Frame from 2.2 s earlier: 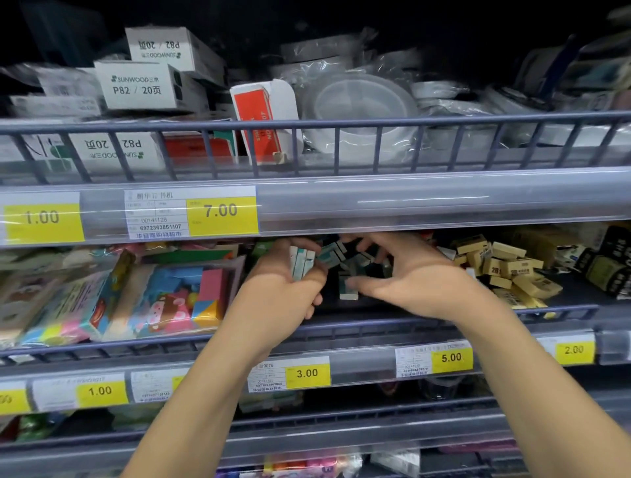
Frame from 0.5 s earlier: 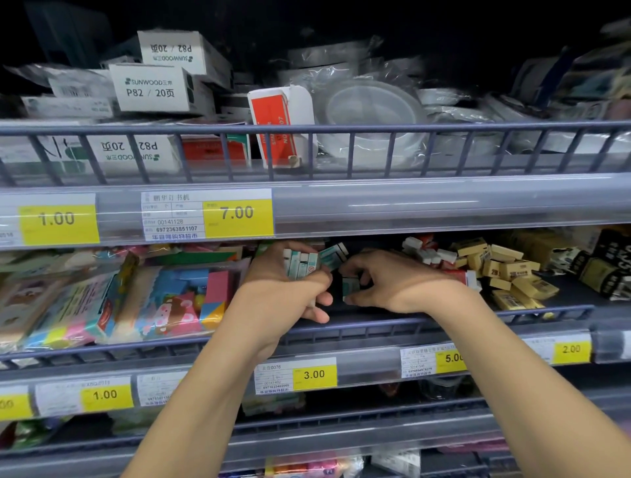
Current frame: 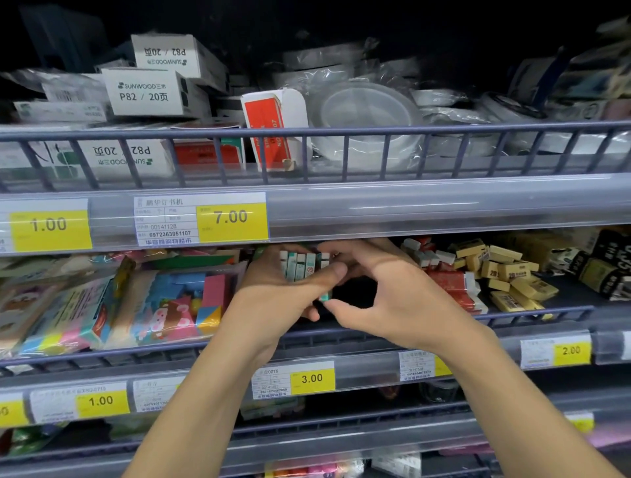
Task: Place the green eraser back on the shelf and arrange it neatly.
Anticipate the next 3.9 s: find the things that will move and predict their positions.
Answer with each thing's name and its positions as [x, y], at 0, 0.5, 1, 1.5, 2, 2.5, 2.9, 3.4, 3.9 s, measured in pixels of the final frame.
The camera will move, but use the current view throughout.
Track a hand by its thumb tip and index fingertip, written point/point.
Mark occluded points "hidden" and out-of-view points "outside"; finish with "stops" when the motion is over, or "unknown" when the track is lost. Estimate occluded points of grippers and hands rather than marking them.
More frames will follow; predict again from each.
bunch of green and white erasers: [299, 265] [295, 266] [293, 271] [285, 270] [251, 384] outside outside outside hidden
green and white eraser: hidden [357, 266] [357, 280] [359, 275] [364, 377] outside outside outside outside
left hand: [340, 265]/[320, 257] [317, 282]/[312, 265] [315, 289]/[304, 265] [313, 286]/[298, 262] [293, 395]/[276, 362] outside outside outside unknown
right hand: [327, 303]/[316, 246] [358, 277]/[343, 240] [356, 279]/[342, 268] [350, 279]/[340, 260] [363, 380]/[351, 355] outside outside outside outside

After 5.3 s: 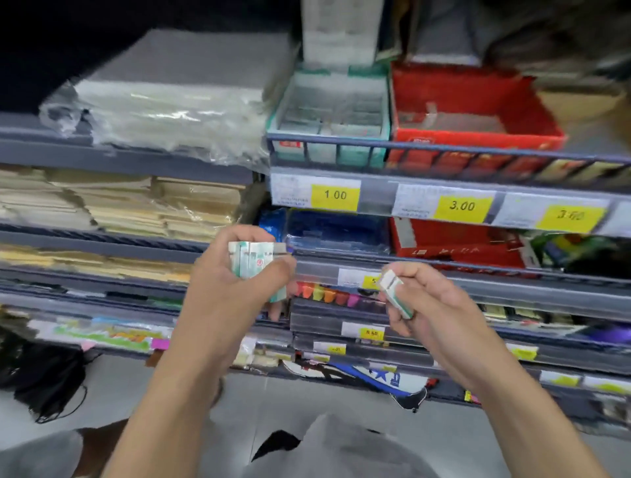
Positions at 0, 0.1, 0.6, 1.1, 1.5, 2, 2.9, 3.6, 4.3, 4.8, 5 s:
bunch of green and white erasers: [257, 261] [264, 231] [240, 101] [217, 94] [215, 96] [227, 86] [175, 70] [184, 87] [188, 76] [186, 75] [207, 83]
green and white eraser: [396, 294] [409, 275] [400, 99] [357, 120] [353, 125] hidden hidden hidden hidden hidden hidden
green and white eraser: hidden hidden hidden hidden hidden [256, 89] [317, 97] [297, 130] hidden hidden hidden
green and white eraser: hidden hidden hidden hidden hidden hidden hidden hidden [227, 110] [291, 55] [302, 60]
left hand: [291, 260]/[272, 243] [302, 233]/[281, 213] [295, 94]/[261, 71] [269, 94]/[239, 68] [265, 95]/[239, 75] [287, 73]/[266, 72] [224, 50]/[211, 49] [232, 74]/[211, 65] [236, 35]/[241, 64] [228, 3]/[244, 57] [264, 65]/[254, 63]
right hand: [395, 288]/[384, 277] [405, 281]/[391, 258] [387, 115]/[365, 76] [345, 120]/[335, 109] [342, 137]/[338, 126] [299, 112]/[273, 60] [328, 82]/[328, 82] [293, 126]/[313, 125] [263, 71]/[252, 46] [275, 69]/[304, 44] [286, 68]/[292, 33]

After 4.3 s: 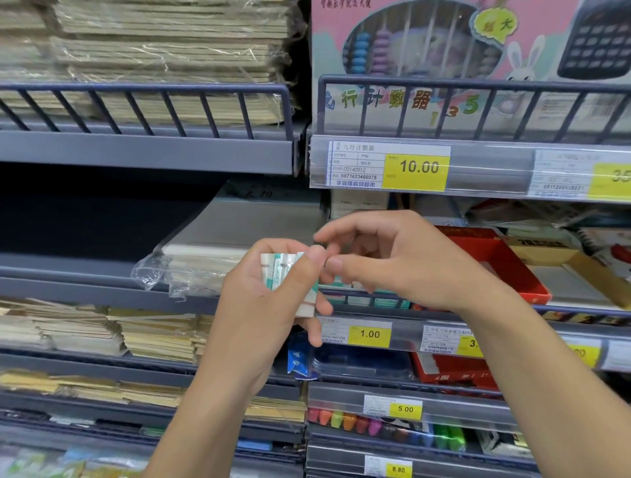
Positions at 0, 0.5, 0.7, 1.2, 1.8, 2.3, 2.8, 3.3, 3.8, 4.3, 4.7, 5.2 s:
bunch of green and white erasers: [282, 272] [284, 274] [292, 274] [288, 272] [281, 274] [285, 270] [292, 270] [297, 271] [304, 273] [301, 281] [295, 282] [291, 279]
green and white eraser: [308, 294] [352, 257] [359, 260] [381, 256] [388, 284] [384, 288] [384, 288] [383, 289] hidden hidden hidden [389, 288]
green and white eraser: hidden hidden hidden hidden hidden hidden hidden hidden [331, 293] [364, 263] [359, 260] [343, 239]
left hand: [321, 252]/[316, 260] [321, 239]/[319, 257] [333, 262]/[325, 260] [324, 244]/[319, 256] [316, 247]/[313, 259] [319, 245]/[316, 257] [324, 245]/[323, 258] [330, 249]/[327, 261] [326, 238]/[340, 265] [337, 253]/[336, 265] [326, 256]/[326, 268] [308, 275]/[306, 255]
right hand: [329, 262]/[320, 244] [342, 267]/[361, 251] [350, 267]/[352, 243] [388, 247]/[386, 247] [371, 274]/[379, 277] [370, 284]/[364, 281] [372, 283]/[365, 281] [374, 283]/[360, 284] [353, 280]/[337, 249] [349, 278]/[364, 259] [370, 272]/[362, 251] [348, 235]/[349, 228]

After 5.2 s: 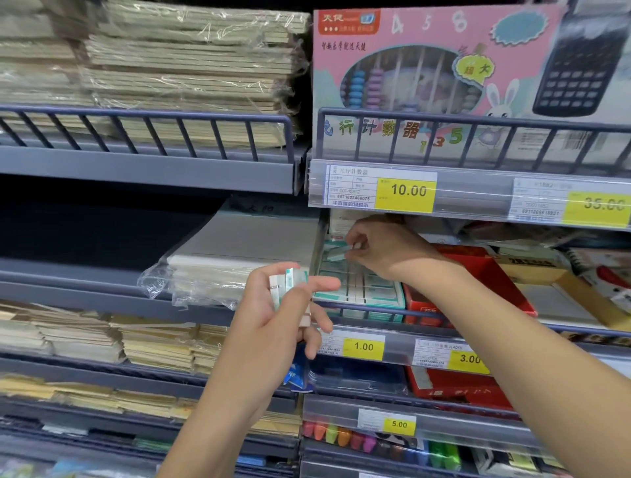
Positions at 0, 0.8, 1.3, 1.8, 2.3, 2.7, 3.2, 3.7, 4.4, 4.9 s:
green and white eraser: hidden [324, 291] [355, 282] [382, 250] [375, 255] [373, 254] hidden hidden hidden hidden
green and white eraser: hidden hidden hidden [306, 292] [313, 293] [329, 285] [338, 274] [368, 248] [338, 260] [335, 263]
left hand: [305, 288]/[303, 269] [320, 278]/[332, 274] [330, 281]/[339, 284] [320, 287]/[315, 276] [329, 288]/[338, 285] [342, 288]/[341, 276] [340, 277]/[327, 256] [352, 308]/[351, 293] [339, 319]/[349, 301] [326, 298]/[338, 279]
right hand: [345, 250]/[346, 243] [337, 243]/[326, 237] [362, 292]/[350, 273] [387, 255]/[385, 246] [376, 253]/[369, 249] [365, 251]/[362, 248] [356, 287]/[346, 259] [372, 249]/[371, 235] [342, 261]/[336, 253] [348, 247]/[343, 237]

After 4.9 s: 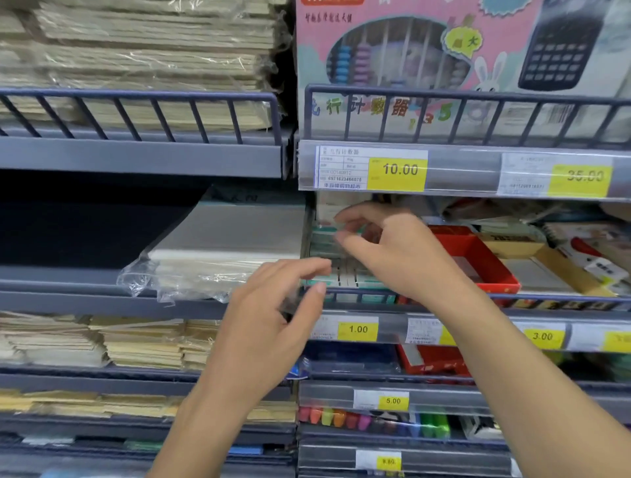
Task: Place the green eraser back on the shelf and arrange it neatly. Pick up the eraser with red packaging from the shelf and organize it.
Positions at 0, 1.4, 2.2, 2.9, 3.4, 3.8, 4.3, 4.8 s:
left hand: [321, 284]/[332, 264] outside outside outside outside outside outside outside
right hand: [339, 231]/[333, 222] outside outside outside outside outside outside outside

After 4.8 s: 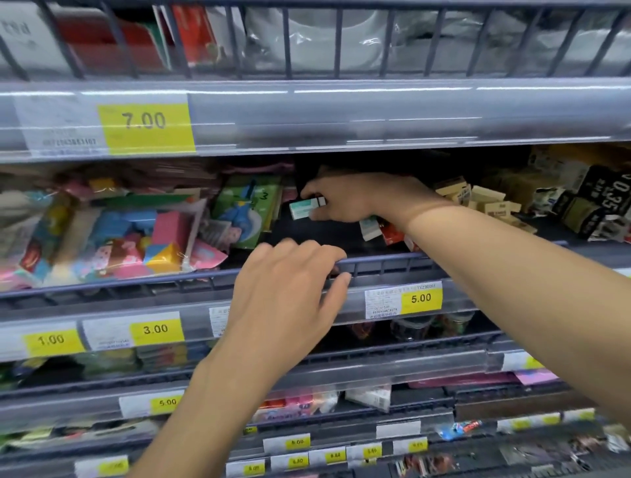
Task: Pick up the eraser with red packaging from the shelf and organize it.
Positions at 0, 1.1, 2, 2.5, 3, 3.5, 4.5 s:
pair of green and white erasers: [307, 207] [329, 229] [283, 222] [286, 212] [285, 206] [312, 218] [321, 203]
green and white eraser: [370, 228] hidden [366, 221] [369, 225] [356, 210] [327, 221] [334, 207]
left hand: [345, 270]/[340, 257] [346, 231]/[331, 252] [310, 216]/[306, 222] [311, 201]/[308, 228] [331, 207]/[307, 200] [362, 220]/[317, 237] [358, 201]/[341, 214]
right hand: [307, 212]/[299, 192] [344, 235]/[332, 212] [364, 222]/[348, 193] [366, 234]/[349, 206] [359, 210]/[342, 204] [339, 216]/[325, 195] [420, 228]/[417, 219]

